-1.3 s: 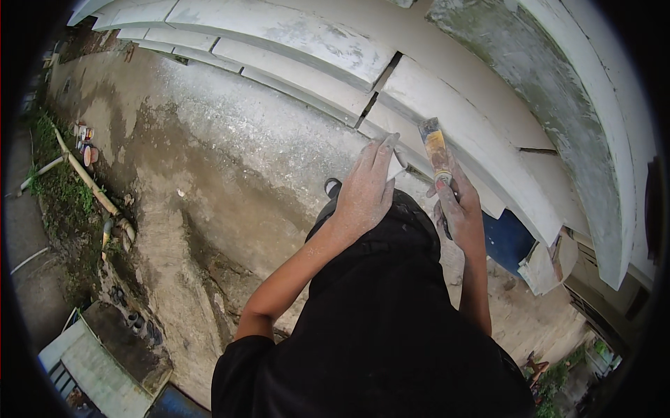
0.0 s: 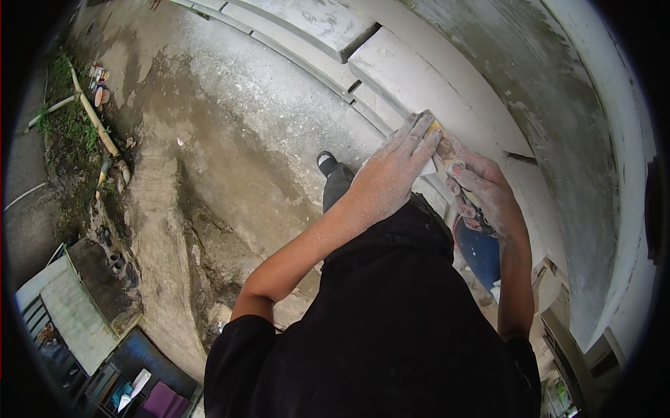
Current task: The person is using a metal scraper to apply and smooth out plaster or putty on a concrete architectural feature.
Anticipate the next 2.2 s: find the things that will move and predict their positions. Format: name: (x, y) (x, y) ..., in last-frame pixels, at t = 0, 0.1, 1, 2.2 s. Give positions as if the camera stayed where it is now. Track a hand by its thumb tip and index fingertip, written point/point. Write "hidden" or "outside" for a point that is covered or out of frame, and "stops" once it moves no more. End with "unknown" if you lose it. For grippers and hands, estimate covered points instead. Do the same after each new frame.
right hand: (457, 169)/(443, 164) (454, 171)/(440, 168) (457, 164)/(443, 161) (464, 173)/(461, 149)

